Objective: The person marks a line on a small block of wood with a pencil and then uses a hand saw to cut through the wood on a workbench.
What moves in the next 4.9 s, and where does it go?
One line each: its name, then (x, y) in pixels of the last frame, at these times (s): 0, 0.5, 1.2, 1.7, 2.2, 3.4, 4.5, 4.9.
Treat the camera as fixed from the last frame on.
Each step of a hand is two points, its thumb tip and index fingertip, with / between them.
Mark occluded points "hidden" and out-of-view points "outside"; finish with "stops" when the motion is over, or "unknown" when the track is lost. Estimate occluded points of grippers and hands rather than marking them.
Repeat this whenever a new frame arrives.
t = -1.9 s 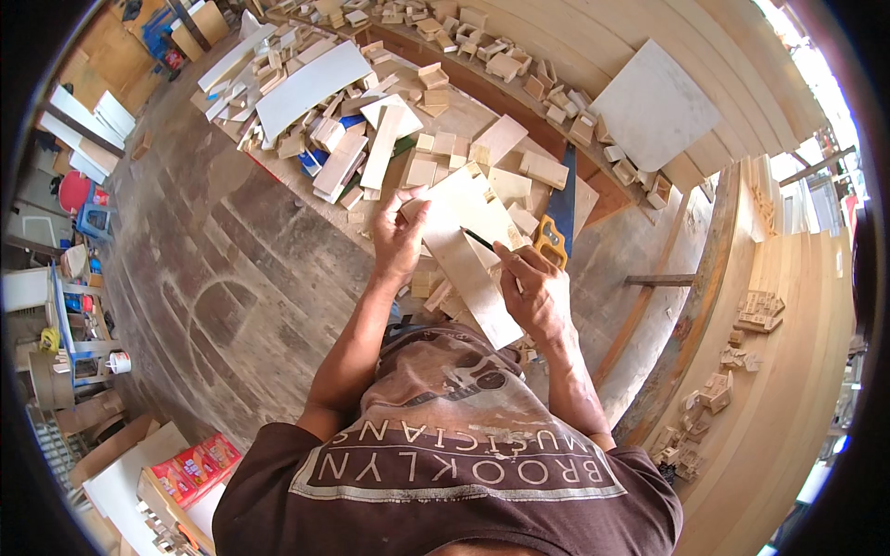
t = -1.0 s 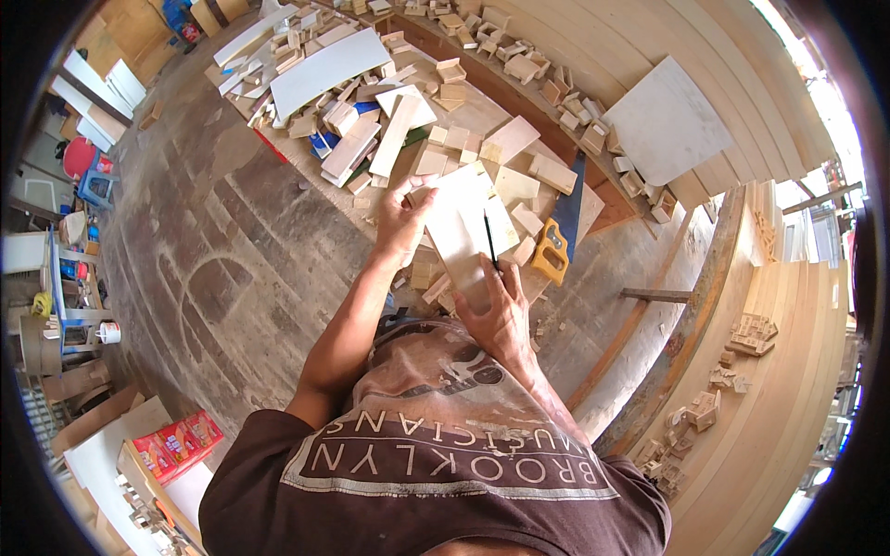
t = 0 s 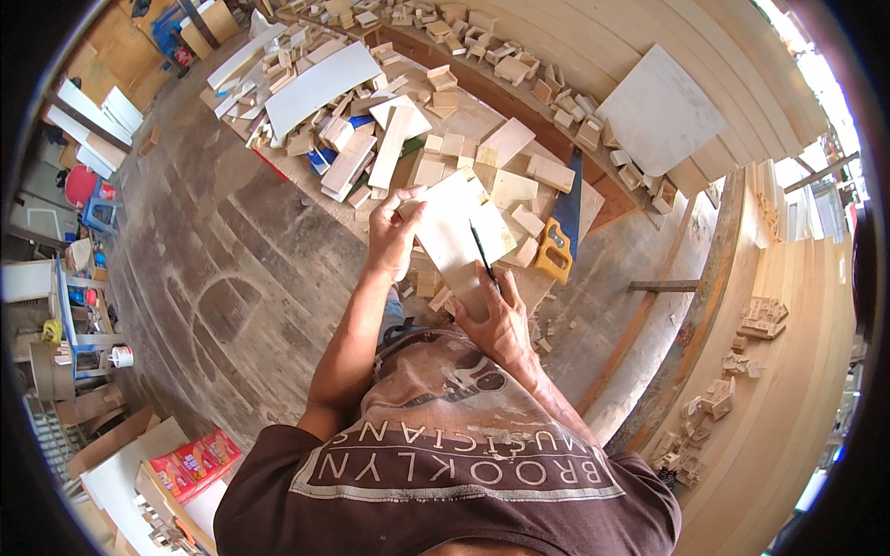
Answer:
square wooden block: (474, 220) (474, 216) (465, 215) (475, 221) (472, 218) (449, 240) (395, 226) (393, 268)
flat wooden straightedge strip: (456, 261) (461, 274) (457, 280) (457, 282) (466, 279) (509, 219) stops
dark green pencil: (481, 252) (478, 224) (460, 229) (474, 256) hidden (533, 250) (522, 211) (518, 198)
red utility knife: hidden hidden (501, 321) (501, 321) (501, 321) hidden hidden (497, 197)
left hand: (425, 206)/(426, 189) (431, 207)/(431, 192) (424, 208)/(425, 192) (428, 210)/(429, 194) (443, 208)/(445, 193) (440, 195)/(448, 205) (386, 219)/(394, 202) (381, 264)/(379, 251)
right hand: (460, 306)/(480, 263) (497, 259)/(492, 228) (493, 264)/(477, 236) (500, 294)/(494, 264) (488, 232)/(481, 203) (499, 255)/(531, 241) (516, 274)/(526, 259) (494, 222)/(506, 204)

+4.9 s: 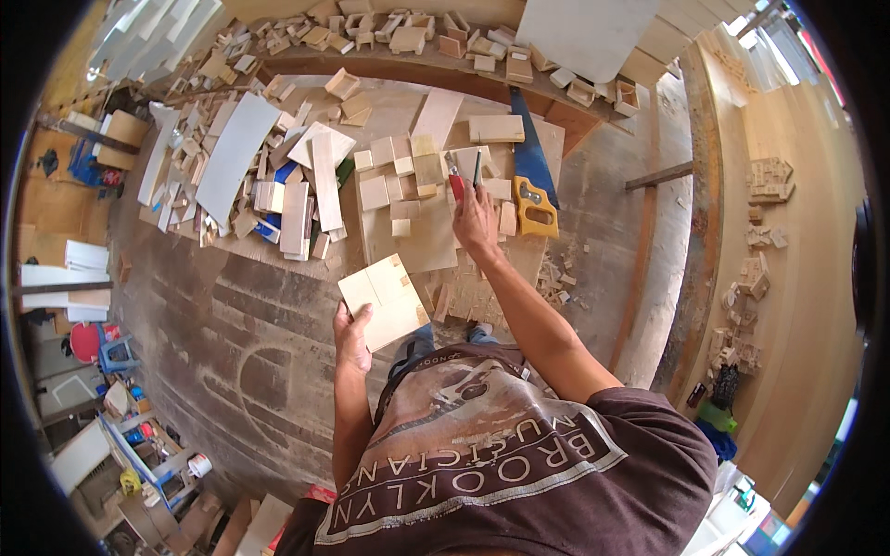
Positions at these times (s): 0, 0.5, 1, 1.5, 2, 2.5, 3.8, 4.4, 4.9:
square wooden block: (384, 302) (404, 320) (450, 317) (491, 298) (525, 291) (526, 284) (531, 281) (538, 287) (543, 288)
hand saw with yellow handle: (533, 175) (533, 175) (533, 172) (565, 183) (589, 293) (588, 388) (551, 358) (547, 364) (542, 356)
left hand: (370, 304)/(364, 290) (397, 328)/(385, 309) (433, 330)/(421, 299) (467, 311)/(462, 257) (502, 294)/(505, 256) (517, 275)/(523, 254) (521, 268)/(527, 248) (525, 279)/(530, 253) (532, 277)/(542, 254)
right hand: (463, 204)/(468, 181) (458, 207)/(452, 186) (539, 229)/(533, 212) (570, 221)/(568, 211) (593, 346)/(596, 332) (582, 430)/(592, 416) (525, 399)/(545, 387) (524, 405)/(543, 393) (519, 398)/(537, 386)

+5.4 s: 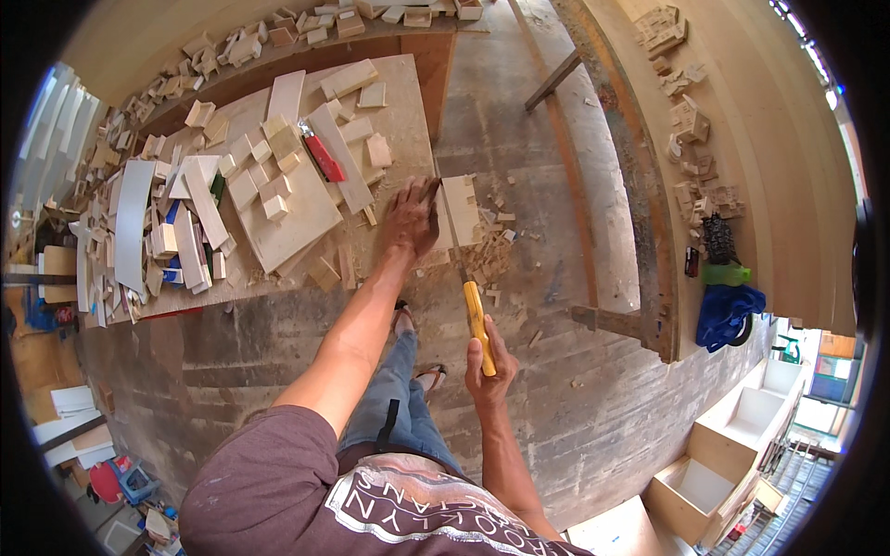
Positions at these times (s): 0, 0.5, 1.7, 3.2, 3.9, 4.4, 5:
hand saw with yellow handle: (463, 270) (462, 283) (462, 253) (449, 208) (446, 184) (446, 177) (453, 204)
right hand: (475, 340)/(488, 316) (470, 348)/(484, 326) (472, 314)/(481, 291) (454, 252)/(464, 230) (449, 213)/(460, 193) (446, 192)/(458, 178) (457, 245)/(477, 223)

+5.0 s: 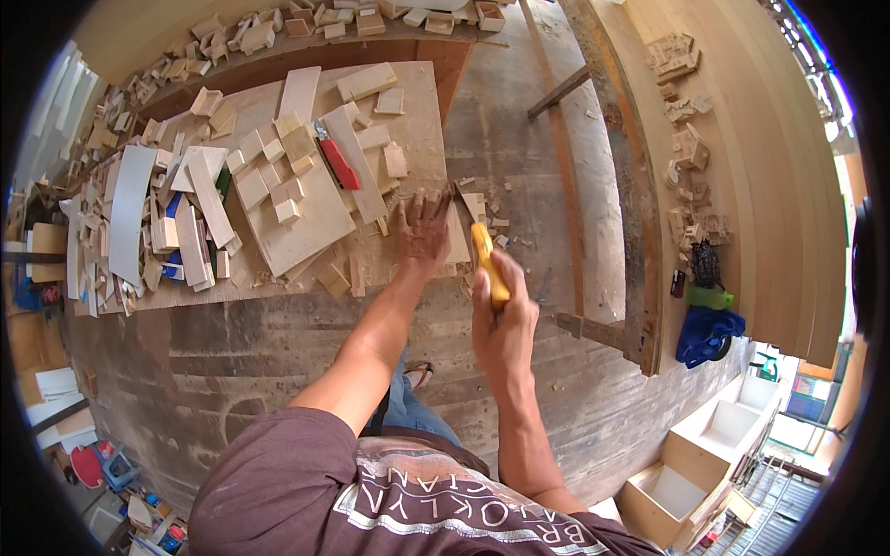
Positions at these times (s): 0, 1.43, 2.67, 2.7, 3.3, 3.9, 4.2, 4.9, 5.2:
hand saw with yellow handle: (478, 232) (472, 203) (472, 192) (469, 191) (479, 225) (474, 214) (483, 253) (472, 221) (472, 216)
right hand: (480, 273)/(498, 251) (472, 227)/(482, 216) (470, 209)/(476, 202) (469, 212)/(477, 203) (478, 254)/(491, 240) (476, 233)/(486, 220) (484, 279)/(497, 262) (470, 242)/(483, 229) (467, 231)/(478, 221)

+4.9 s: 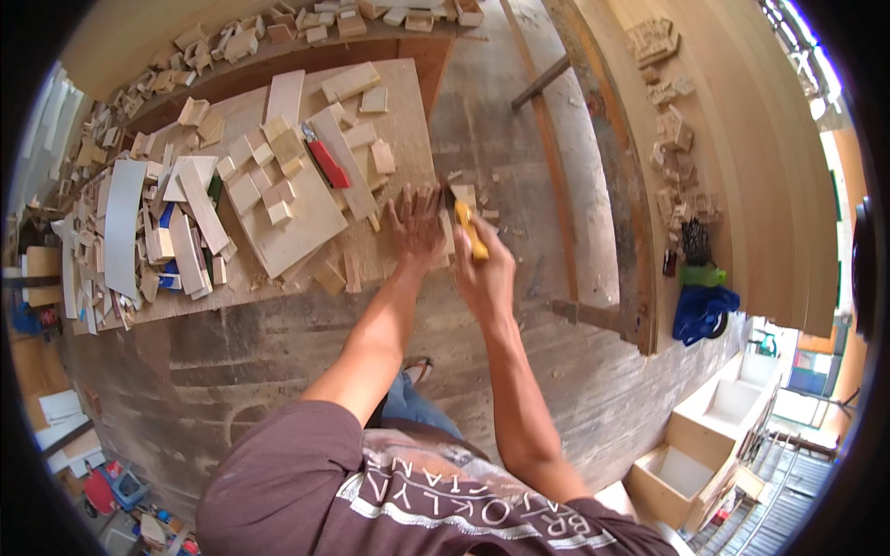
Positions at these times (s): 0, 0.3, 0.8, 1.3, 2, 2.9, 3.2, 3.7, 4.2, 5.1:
hand saw with yellow handle: (460, 213) (461, 208) (463, 216) (475, 246) (464, 210) (466, 205) (471, 222) (459, 198) (466, 221) (469, 226)
right hand: (460, 232)/(472, 219) (457, 222)/(466, 212) (458, 242)/(470, 229) (471, 277)/(483, 260) (466, 216)/(472, 214) (468, 221)/(475, 208) (475, 236)/(481, 232) (460, 217)/(471, 212) (467, 234)/(477, 225) (472, 244)/(481, 236)

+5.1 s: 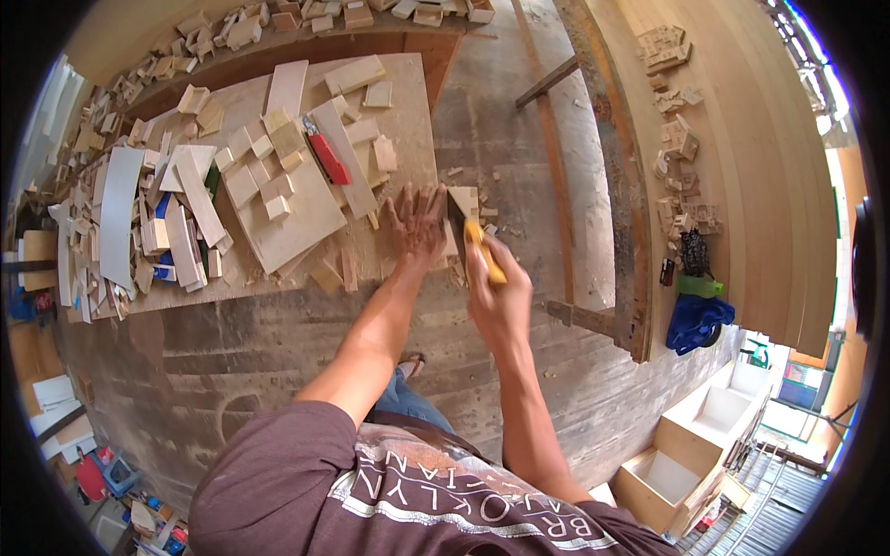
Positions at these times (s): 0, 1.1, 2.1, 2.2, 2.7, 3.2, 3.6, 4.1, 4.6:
hand saw with yellow handle: (470, 231) (470, 214) (479, 228) (480, 224) (465, 189) (481, 241) (524, 242) (524, 258) (466, 265)
left hand: (440, 222)/(442, 186) (441, 222)/(441, 188) (438, 224)/(441, 190) (435, 226)/(437, 189) (440, 222)/(440, 187) (437, 230)/(439, 194) (442, 215)/(446, 183) (437, 224)/(428, 207) (426, 223)/(409, 197)
right hand: (473, 250)/(482, 241) (485, 183)/(472, 209) (478, 248)/(489, 230) (489, 229)/(489, 232) (469, 140)/(478, 180) (495, 285)/(506, 261) (534, 289)/(550, 250) (513, 255)/(519, 247) (455, 269)/(461, 255)

